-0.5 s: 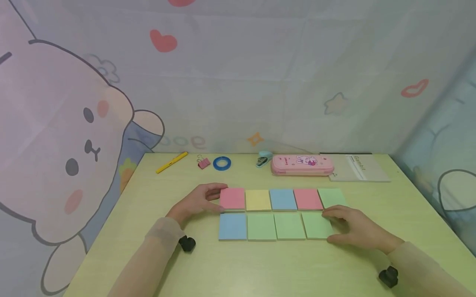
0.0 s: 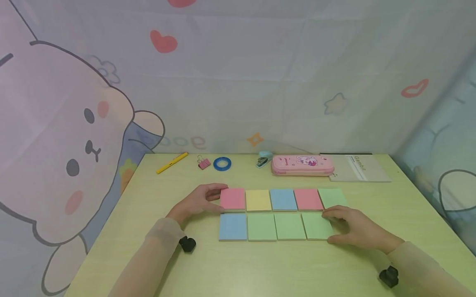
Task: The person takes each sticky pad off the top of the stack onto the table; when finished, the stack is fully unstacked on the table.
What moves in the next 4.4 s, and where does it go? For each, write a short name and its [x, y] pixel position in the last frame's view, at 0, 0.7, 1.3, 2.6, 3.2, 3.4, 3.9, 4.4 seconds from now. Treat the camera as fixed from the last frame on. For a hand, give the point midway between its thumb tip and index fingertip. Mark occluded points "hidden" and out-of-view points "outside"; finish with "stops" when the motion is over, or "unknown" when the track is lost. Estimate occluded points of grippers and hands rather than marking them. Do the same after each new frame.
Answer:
pink sticky pad: [233, 198] [233, 198] [233, 198] [244, 195] [314, 203] [335, 211] [354, 227] [353, 227]
right hand: [317, 222] [312, 209] [250, 189] [245, 192] [311, 200] [329, 208] [347, 221] [350, 222]

